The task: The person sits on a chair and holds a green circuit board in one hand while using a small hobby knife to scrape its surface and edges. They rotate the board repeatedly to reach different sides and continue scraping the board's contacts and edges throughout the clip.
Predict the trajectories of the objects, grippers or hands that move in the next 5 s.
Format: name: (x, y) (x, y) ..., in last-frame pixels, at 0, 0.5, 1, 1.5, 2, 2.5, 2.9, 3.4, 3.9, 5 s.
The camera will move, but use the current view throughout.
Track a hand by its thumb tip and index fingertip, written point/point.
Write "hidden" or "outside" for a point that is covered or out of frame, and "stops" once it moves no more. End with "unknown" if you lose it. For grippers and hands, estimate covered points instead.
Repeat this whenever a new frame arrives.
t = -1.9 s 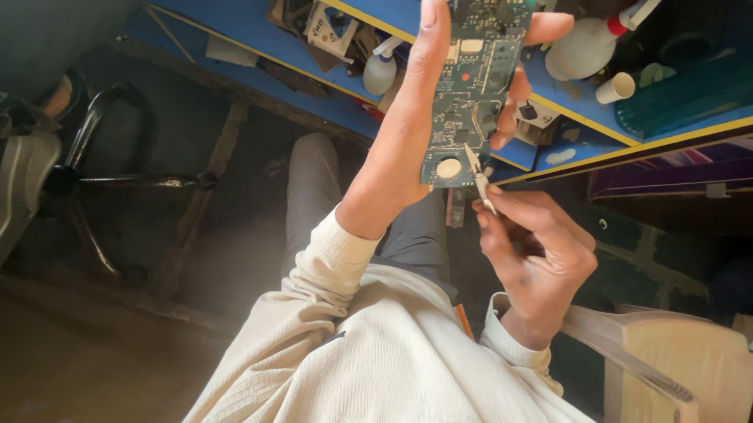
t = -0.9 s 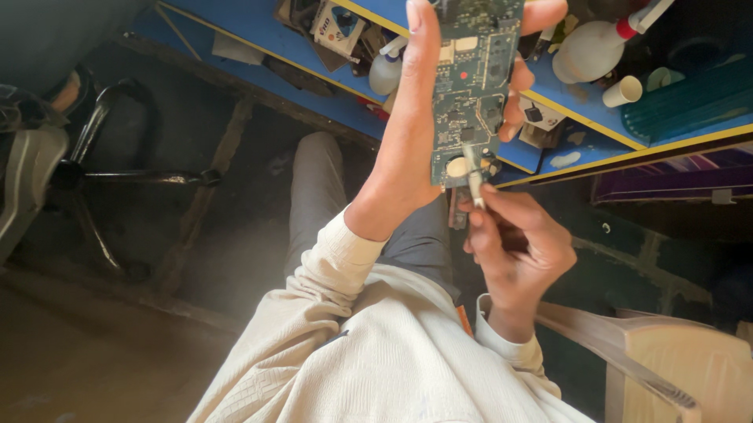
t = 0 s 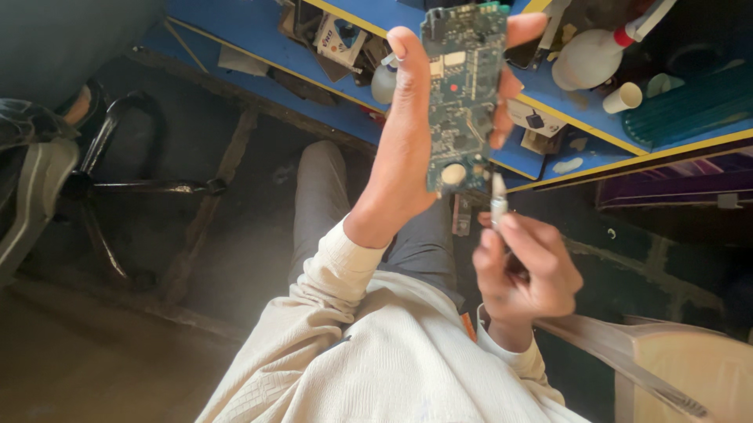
green circuit board: (464, 99) (476, 150) (478, 155) (499, 156) (501, 165) (493, 175) (491, 181) (491, 182) (501, 189) (486, 156)
hobby knife with silver handle: (499, 214) (516, 178) (527, 180) (568, 177) (561, 169) (548, 180) (546, 181) (549, 181) (554, 203) (520, 192)
left hand: (394, 50)/(516, 39) (432, 90)/(519, 115) (450, 92)/(493, 144) (482, 111)/(507, 155) (497, 128)/(516, 164) (487, 141)/(506, 181) (485, 144)/(507, 182) (490, 147)/(507, 181) (495, 181)/(490, 176) (479, 145)/(476, 133)
right hand: (488, 223)/(509, 213) (509, 193)/(525, 185) (542, 228)/(526, 185) (582, 217)/(559, 178) (589, 207)/(571, 174) (568, 205)/(559, 178) (583, 209)/(569, 183) (590, 215)/(565, 180) (579, 209)/(567, 182) (536, 202)/(539, 180)

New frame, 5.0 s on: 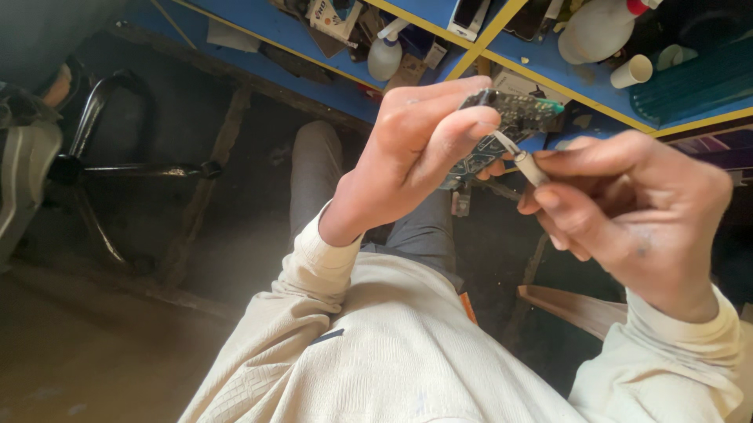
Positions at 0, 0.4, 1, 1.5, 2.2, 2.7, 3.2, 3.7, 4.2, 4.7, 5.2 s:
green circuit board: (499, 135) (499, 124) (476, 120) (472, 125) (505, 64) (491, 91) (488, 106) (485, 101) (499, 112) (469, 134) (465, 144)
hobby knife with silver handle: (535, 176) (557, 168) (534, 176) (520, 141) (530, 106) (537, 138) (527, 174) (525, 181) (580, 258) (483, 278) (492, 193)
left hand: (491, 122)/(489, 109) (496, 104)/(494, 105) (434, 75)/(528, 64) (449, 59)/(524, 103) (485, 64)/(526, 71) (447, 114)/(531, 39) (432, 121)/(539, 49) (428, 77)/(555, 30) (440, 22)/(578, 42) (423, 63)/(520, 79) (426, 74)/(510, 108)
right hand: (555, 187)/(557, 163) (565, 163)/(565, 148) (543, 203)/(556, 157) (493, 113)/(512, 86) (494, 98)/(518, 83) (473, 124)/(497, 127) (467, 154)/(487, 155) (478, 143)/(488, 128) (637, 263)/(524, 242) (470, 272)/(459, 252) (491, 206)/(505, 184)

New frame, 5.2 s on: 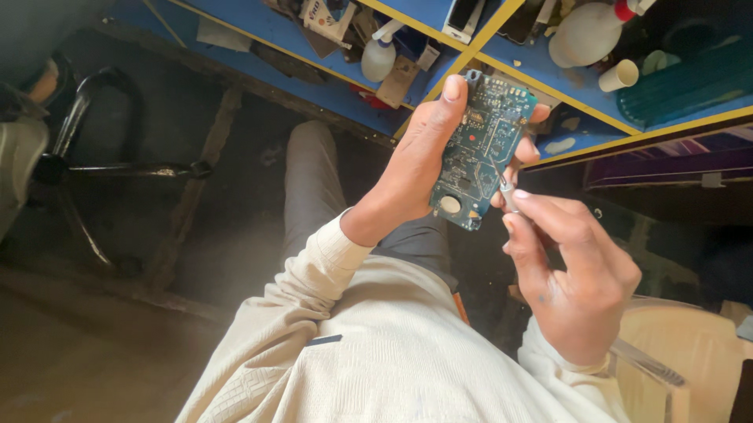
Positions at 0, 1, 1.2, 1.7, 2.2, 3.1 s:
green circuit board: (482, 149) (535, 134) (539, 137) (534, 132) (530, 143) (529, 165)
hobby knife with silver handle: (511, 197) (540, 236) (538, 232) (528, 220) (587, 222) (587, 237)
left hand: (448, 80)/(525, 114) (510, 148)/(558, 114) (525, 146)/(565, 113) (517, 144)/(553, 110) (492, 161)/(556, 109) (491, 182)/(560, 140)
right hand: (509, 210)/(525, 189) (528, 152)/(538, 155) (533, 153)/(545, 159) (512, 154)/(547, 151) (507, 171)/(534, 163) (511, 183)/(524, 191)

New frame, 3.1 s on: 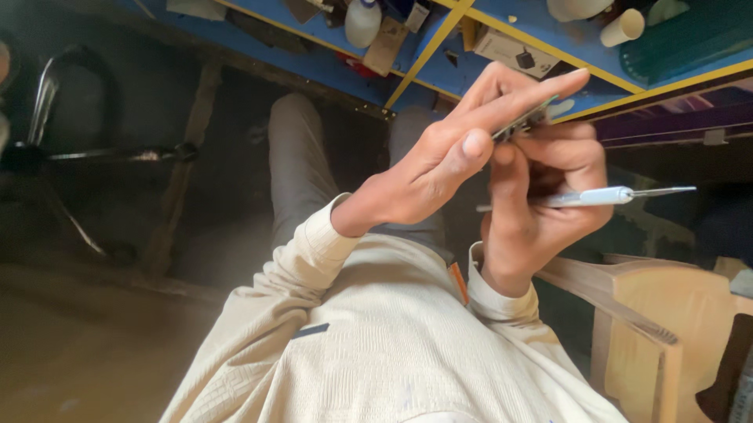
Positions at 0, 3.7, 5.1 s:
green circuit board: (521, 123) (339, 237) (443, 124)
hobby knife with silver handle: (584, 197) hidden (486, 174)
left hand: (481, 143)/(555, 94) outside (411, 64)/(482, 62)

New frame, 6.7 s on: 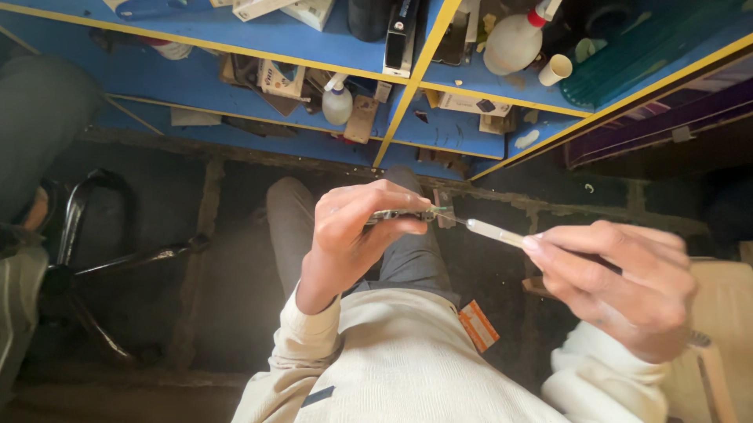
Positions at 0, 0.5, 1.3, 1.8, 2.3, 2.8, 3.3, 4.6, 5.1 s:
green circuit board: (406, 215) (410, 214) (413, 218) (409, 213) (387, 181) (382, 180) (363, 173) (382, 237) (436, 281)
hobby knife with silver handle: (512, 239) (518, 237) (520, 205) (519, 204) (469, 211) (522, 199) (513, 184) (535, 277) (605, 321)
left hand: (428, 229)/(415, 203) (420, 229)/(409, 204) (422, 232)/(409, 208) (420, 228)/(407, 200) (401, 189)/(385, 167) (400, 184)/(386, 164) (389, 176)/(381, 166) (343, 209)/(395, 145) (360, 277)/(450, 197)
right hand: (539, 258)/(541, 242) (592, 294)/(543, 246) (591, 215)/(550, 197) (584, 231)/(540, 190) (505, 243)/(489, 205) (546, 224)/(525, 204) (547, 192)/(536, 162) (567, 268)/(535, 277) (605, 328)/(578, 305)

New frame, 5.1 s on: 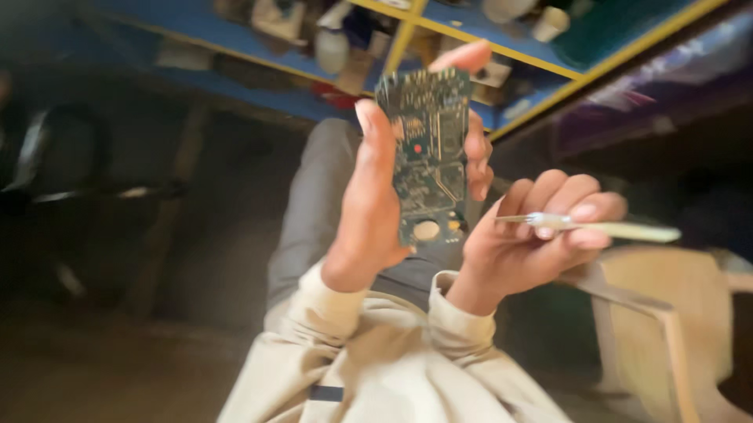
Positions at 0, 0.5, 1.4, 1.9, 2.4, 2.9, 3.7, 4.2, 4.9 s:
green circuit board: (429, 155) (303, 188) (356, 195) (350, 212) (361, 177) (350, 199) (420, 234) (426, 218) (408, 213)
hobby knife with silver handle: (588, 227) (466, 320) (484, 294) (444, 258) (432, 245) (459, 237) (497, 247) (501, 232) (451, 279)
left hand: (355, 117)/(451, 83) (211, 175)/(301, 103) (274, 184)/(338, 122) (350, 226)/(361, 150) (399, 214)/(385, 135) (388, 219)/(357, 167) (416, 226)/(457, 181) (431, 217)/(428, 163) (407, 207)/(403, 174)
right hand: (589, 230)/(563, 216) (455, 313)/(469, 286) (489, 302)/(486, 271) (414, 240)/(436, 231) (405, 216)/(423, 235) (439, 219)/(459, 198) (468, 223)/(485, 206) (467, 212)/(495, 206) (432, 254)/(454, 251)

